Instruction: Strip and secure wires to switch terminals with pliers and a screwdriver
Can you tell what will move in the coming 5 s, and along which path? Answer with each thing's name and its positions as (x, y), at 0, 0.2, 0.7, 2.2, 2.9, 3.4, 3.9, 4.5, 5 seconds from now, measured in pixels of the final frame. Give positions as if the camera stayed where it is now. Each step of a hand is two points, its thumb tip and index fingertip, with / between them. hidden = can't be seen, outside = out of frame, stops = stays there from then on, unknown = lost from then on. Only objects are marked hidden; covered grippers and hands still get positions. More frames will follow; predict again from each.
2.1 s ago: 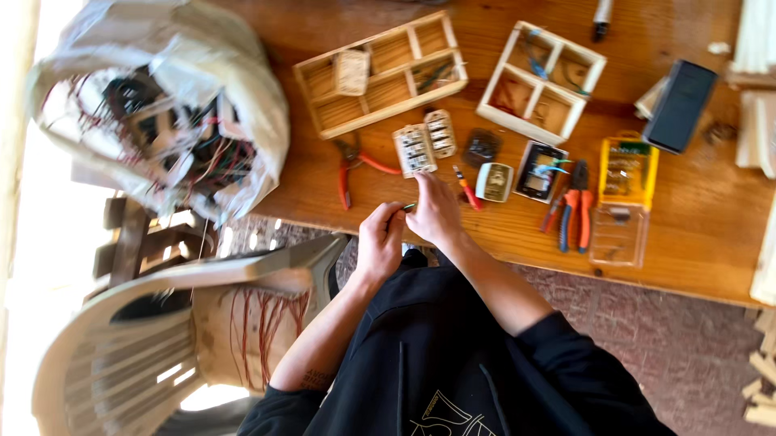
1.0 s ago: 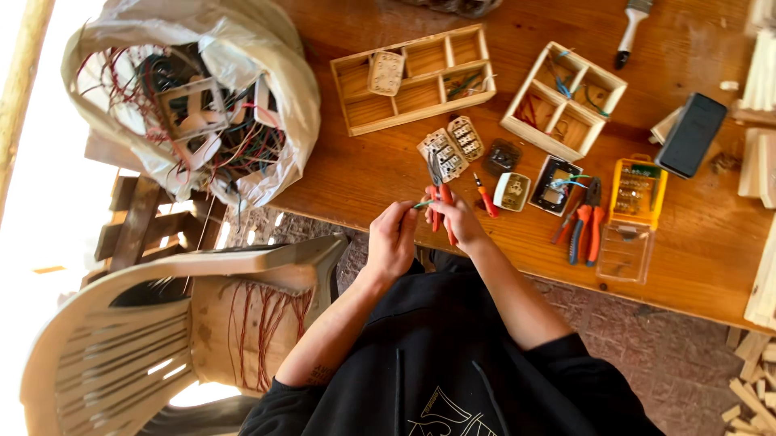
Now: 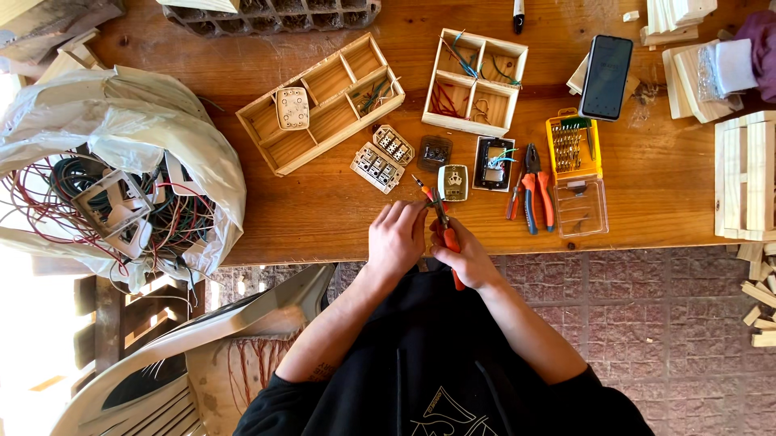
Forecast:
orange-handled cutting pliers: (446, 233) (445, 230) (443, 227) (454, 238) (432, 215) (452, 213) (406, 213) (414, 220) (414, 220)
short green wire: (428, 205) (429, 204) (430, 205) (435, 210) (408, 203) (391, 201) (386, 205) (386, 215) (376, 205)
left hand: (426, 207)/(427, 206) (425, 204)/(424, 205) (428, 211)/(421, 208) (432, 204)/(435, 224) (400, 205)/(408, 211) (389, 197)/(390, 194) (384, 200)/(385, 198) (388, 204)/(388, 203) (377, 197)/(377, 196)
right hand: (430, 252)/(431, 234) (430, 250)/(429, 231) (432, 251)/(431, 232) (443, 265)/(441, 233) (417, 239)/(433, 214) (424, 223)/(438, 211) (397, 221)/(411, 195) (437, 176)/(441, 176) (416, 155)/(420, 158)

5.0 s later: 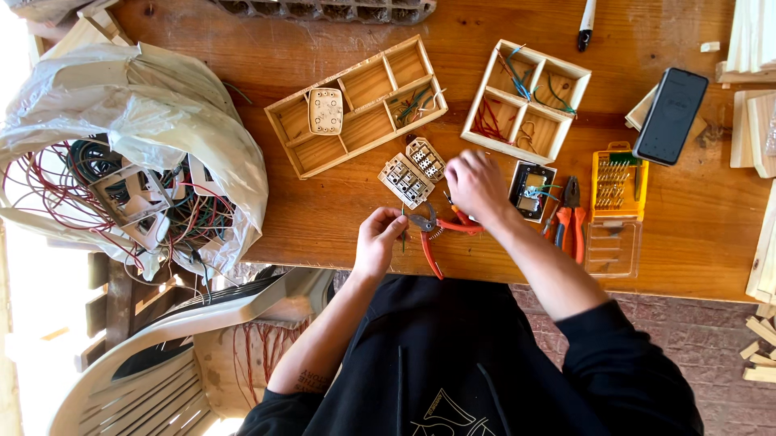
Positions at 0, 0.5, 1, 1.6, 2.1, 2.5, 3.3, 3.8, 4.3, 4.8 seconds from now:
orange-handled cutting pliers: (433, 231) (433, 231) (433, 231) (433, 231) (433, 231) (433, 231) (433, 231) (430, 224) (466, 220) (465, 246)
short green wire: (403, 225) (399, 223) (437, 243) (459, 259) (465, 262) (465, 260) (428, 236) (445, 229) (421, 215) (447, 227)
left hand: (404, 218)/(405, 216) (400, 212)/(405, 211) (432, 245)/(437, 246) (455, 266)/(450, 262) (458, 263)/(451, 263) (459, 261)/(452, 260) (431, 240)/(421, 231) (403, 229)/(428, 231) (411, 235)/(424, 232) (438, 231)/(441, 226)
right hand: (449, 171)/(452, 173) (432, 140)/(427, 138) (445, 247)/(442, 242) (459, 263)/(461, 254) (468, 264)/(472, 259) (470, 260)/(473, 256) (426, 258)/(452, 221) (432, 251)/(449, 219) (479, 233)/(465, 231) (452, 278)/(452, 256)

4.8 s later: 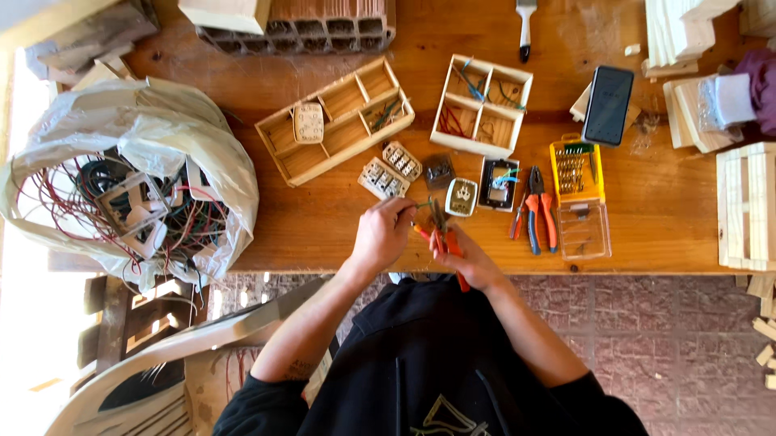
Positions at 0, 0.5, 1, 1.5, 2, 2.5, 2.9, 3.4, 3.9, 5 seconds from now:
orange-handled cutting pliers: (445, 236) (445, 233) (444, 234) (444, 235) (447, 234) (452, 237) (451, 239) (445, 238) (443, 240) (425, 214)
short green wire: (421, 206) (424, 204) (425, 203) (428, 205) (434, 203) hidden hidden hidden (421, 208) (409, 190)
left hand: (412, 210)/(416, 207) (415, 207)/(419, 205) (419, 207)/(421, 201) (422, 207)/(424, 213) (432, 208)/(431, 208) (428, 202)/(433, 206) (433, 205)/(426, 212) (423, 209)/(419, 210) (420, 205)/(419, 223) (410, 193)/(412, 197)
right hand: (432, 258)/(431, 240) (427, 254)/(431, 239) (428, 250)/(432, 236) (429, 254)/(434, 240) (430, 254)/(437, 242) (435, 256)/(441, 246) (434, 258)/(440, 247) (430, 256)/(434, 246) (427, 263)/(433, 252) (398, 226)/(403, 215)

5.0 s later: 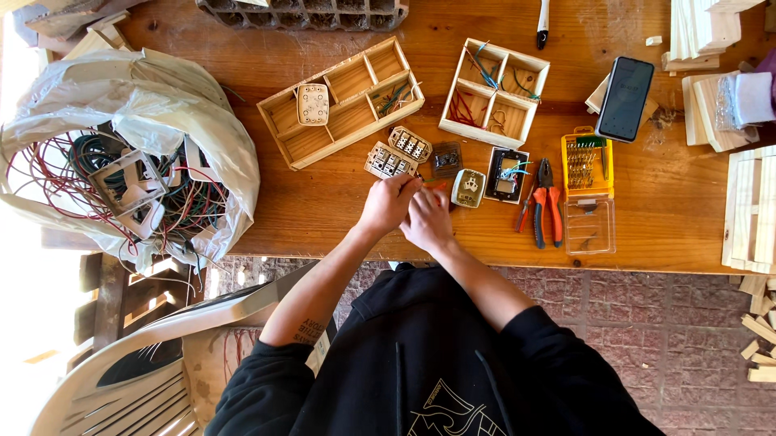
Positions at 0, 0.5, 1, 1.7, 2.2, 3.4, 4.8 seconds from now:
orange-handled cutting pliers: (430, 203) (419, 218) stops
short green wire: (416, 179) (438, 195) (389, 175) (393, 200) (384, 193) (441, 199) (455, 201)
left hand: (417, 183)/(419, 187) (434, 197)/(431, 204) (409, 186)/(407, 191) (397, 206)/(397, 215) (381, 190)/(388, 204) (433, 200)/(429, 200) (453, 209)/(444, 201)
right hand: (402, 215)/(408, 204) (439, 203)/(442, 197) (480, 184)/(483, 189) (410, 118)/(408, 113) (415, 184)/(414, 171) (448, 201)/(449, 198) (469, 199)/(473, 196)

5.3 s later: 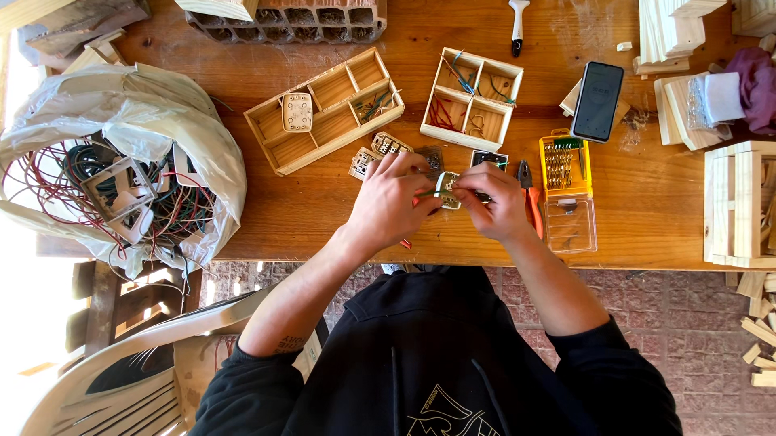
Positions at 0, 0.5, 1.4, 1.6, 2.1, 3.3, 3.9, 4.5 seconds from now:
short green wire: (434, 193) (444, 186) (468, 177) (473, 170) (517, 181) (477, 190) (502, 180) (521, 214)
beige switch box: (450, 190) (450, 190) (450, 190) (450, 190) (450, 190) (450, 190) (449, 192) (465, 205)
left hand: (436, 205)/(430, 192) (437, 198)/(437, 192) (466, 169)/(457, 172) (477, 173)/(468, 169) (449, 196)/(436, 178) (472, 179)/(473, 176) (451, 200)/(438, 173) (467, 225)/(453, 183)
right hand: (451, 189)/(454, 186) (453, 183)/(456, 181) (468, 184)/(459, 182) (461, 193)/(459, 187) (505, 198)/(500, 192) (469, 193)/(471, 186) (498, 193)/(508, 173) (528, 216)/(516, 214)

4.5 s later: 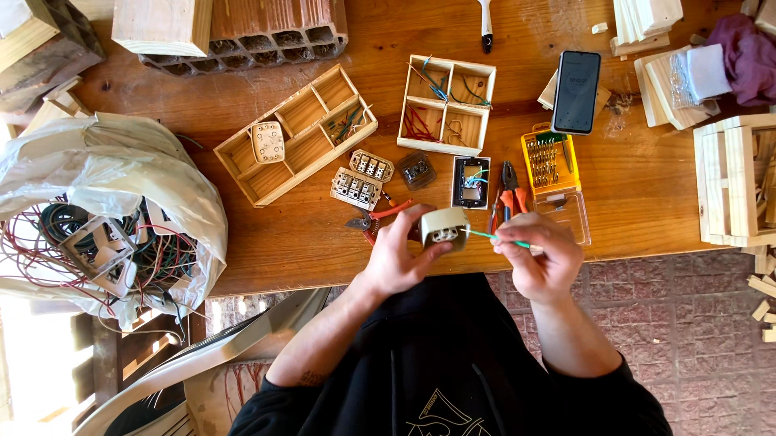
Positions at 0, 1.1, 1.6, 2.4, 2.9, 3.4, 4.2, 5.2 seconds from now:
short green wire: (500, 239) (474, 263) (471, 257) (467, 264) (474, 282) (477, 277) (458, 206) (456, 208)
beige switch box: (444, 229) (442, 253) (445, 255) (438, 253) (428, 253) (425, 251) (412, 272) (422, 274)
left hand: (448, 248)/(429, 206) (447, 268)/(432, 230) (450, 269)/(436, 230) (443, 266)/(428, 231) (435, 262)/(415, 236) (434, 260)/(410, 234) (423, 222)/(433, 258) (439, 235)/(446, 241)
right hand: (506, 241)/(495, 238) (476, 261)/(477, 255) (467, 249)/(469, 240) (454, 256)/(453, 248) (463, 283)/(469, 278) (473, 279)/(475, 269) (460, 196)/(461, 198) (450, 208)/(453, 205)

